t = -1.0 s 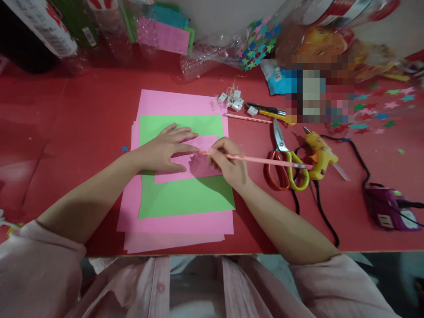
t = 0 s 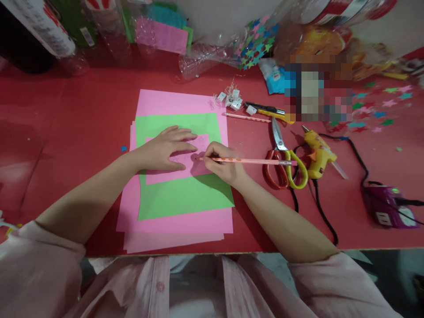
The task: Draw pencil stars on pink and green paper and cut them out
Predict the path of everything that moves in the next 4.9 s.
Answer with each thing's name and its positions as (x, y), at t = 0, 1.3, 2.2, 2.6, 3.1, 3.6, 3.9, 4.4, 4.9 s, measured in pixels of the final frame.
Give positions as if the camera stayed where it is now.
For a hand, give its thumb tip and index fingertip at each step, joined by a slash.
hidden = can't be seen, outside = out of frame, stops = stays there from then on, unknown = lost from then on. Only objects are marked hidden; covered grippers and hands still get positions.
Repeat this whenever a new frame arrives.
pink pencil with eraser: (248, 161) (255, 159) (244, 168) (251, 167) (254, 168) (249, 172) (247, 172) (253, 168) (254, 155)
small pink paper piece: (179, 159) (179, 159) (179, 159) (179, 159) (179, 159) (179, 159) (179, 159) (173, 153) (172, 153)
right hand: (203, 158)/(209, 161) (209, 159)/(215, 160) (201, 158)/(207, 162) (207, 156)/(212, 160) (209, 157)/(213, 160) (204, 162)/(209, 165) (203, 163)/(207, 166) (208, 152)/(213, 152) (208, 156)/(211, 157)

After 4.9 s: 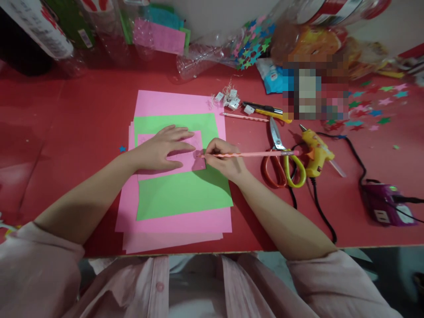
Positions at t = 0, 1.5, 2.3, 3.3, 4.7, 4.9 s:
pink pencil with eraser: (252, 155) (255, 154) (244, 161) (251, 162) (210, 178) (212, 179)
left hand: (183, 163)/(194, 151) (183, 162)/(195, 151) (183, 162)/(195, 151) (184, 163)/(195, 150) (177, 140)/(185, 124) (172, 139)/(178, 127)
right hand: (206, 156)/(209, 157) (210, 156)/(215, 156) (204, 154)/(207, 158) (207, 152)/(213, 155) (186, 174)/(187, 150) (192, 169)/(188, 153)

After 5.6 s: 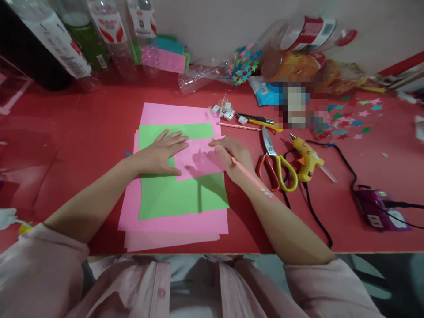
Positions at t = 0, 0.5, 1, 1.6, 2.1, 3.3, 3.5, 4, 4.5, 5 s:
pink pencil with eraser: (248, 174) (231, 169) (231, 184) (229, 173) (230, 174) (233, 175) (233, 175) (226, 179) (230, 181) (233, 180)
right hand: (214, 146)/(207, 149) (194, 171)/(195, 172) (192, 174)/(193, 176) (191, 173)/(194, 175) (190, 172)/(193, 174) (193, 174)/(198, 176) (192, 173)/(197, 175) (187, 172)/(190, 175) (191, 171)/(196, 174) (191, 170)/(199, 174)

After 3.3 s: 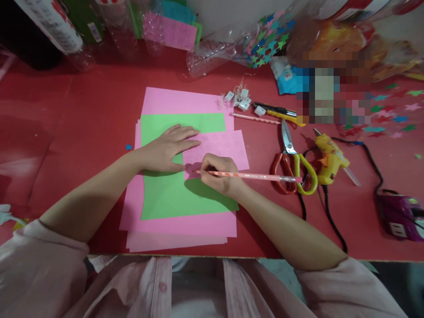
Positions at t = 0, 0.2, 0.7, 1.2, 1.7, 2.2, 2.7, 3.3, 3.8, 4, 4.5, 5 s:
pink pencil with eraser: (248, 176) (248, 177) (239, 181) (244, 182) (247, 182) (242, 189) (254, 173) (247, 174) (244, 177) (246, 177) (247, 177) (252, 176)
small pink paper piece: (214, 153) (214, 153) (214, 153) (214, 153) (214, 153) (214, 153) (213, 154) (205, 157) stops
right hand: (201, 172)/(206, 175) (200, 172)/(205, 174) (195, 170)/(198, 174) (199, 169)/(205, 173) (199, 167)/(208, 172) (201, 174)/(201, 178) (204, 159)/(207, 166) (200, 171)/(202, 174) (199, 172)/(202, 175) (199, 168)/(203, 172) (200, 168)/(205, 172) (205, 173)/(209, 175)

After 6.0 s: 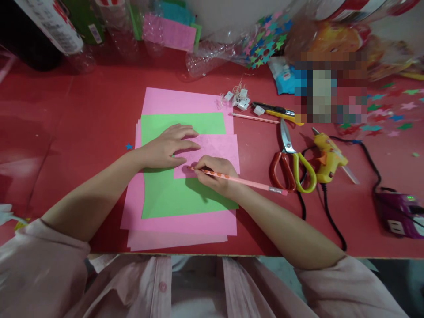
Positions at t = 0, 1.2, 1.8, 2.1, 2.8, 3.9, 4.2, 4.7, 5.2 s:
pink pencil with eraser: (240, 180) (247, 185) (243, 188) (243, 182) (243, 183) (251, 174) (249, 170) stops
small pink paper piece: (205, 155) (205, 155) (205, 155) (205, 155) (205, 155) (197, 156) stops
right hand: (196, 170)/(198, 174) (202, 173)/(204, 176) (200, 176)/(200, 180) (199, 172)/(201, 176) (200, 175)/(201, 179) (205, 168)/(205, 169) (202, 169)/(205, 172) (202, 168)/(205, 171) (203, 166)/(207, 170)

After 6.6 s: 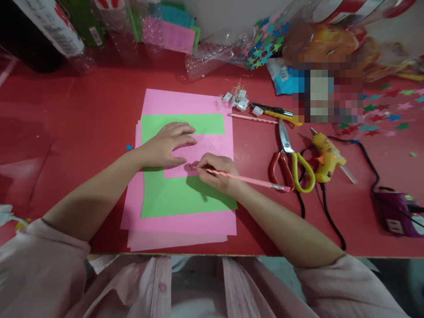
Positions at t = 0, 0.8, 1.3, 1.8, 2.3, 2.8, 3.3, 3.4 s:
pink pencil with eraser: (242, 178) (248, 180) (246, 183) (261, 161) (253, 172) (250, 164) stops
right hand: (199, 169)/(200, 172) (203, 169)/(207, 171) (202, 174)/(203, 176) (212, 152)/(213, 162) (210, 164)/(209, 163) (204, 166)/(210, 168) (205, 163)/(210, 166) (206, 162)/(211, 165)

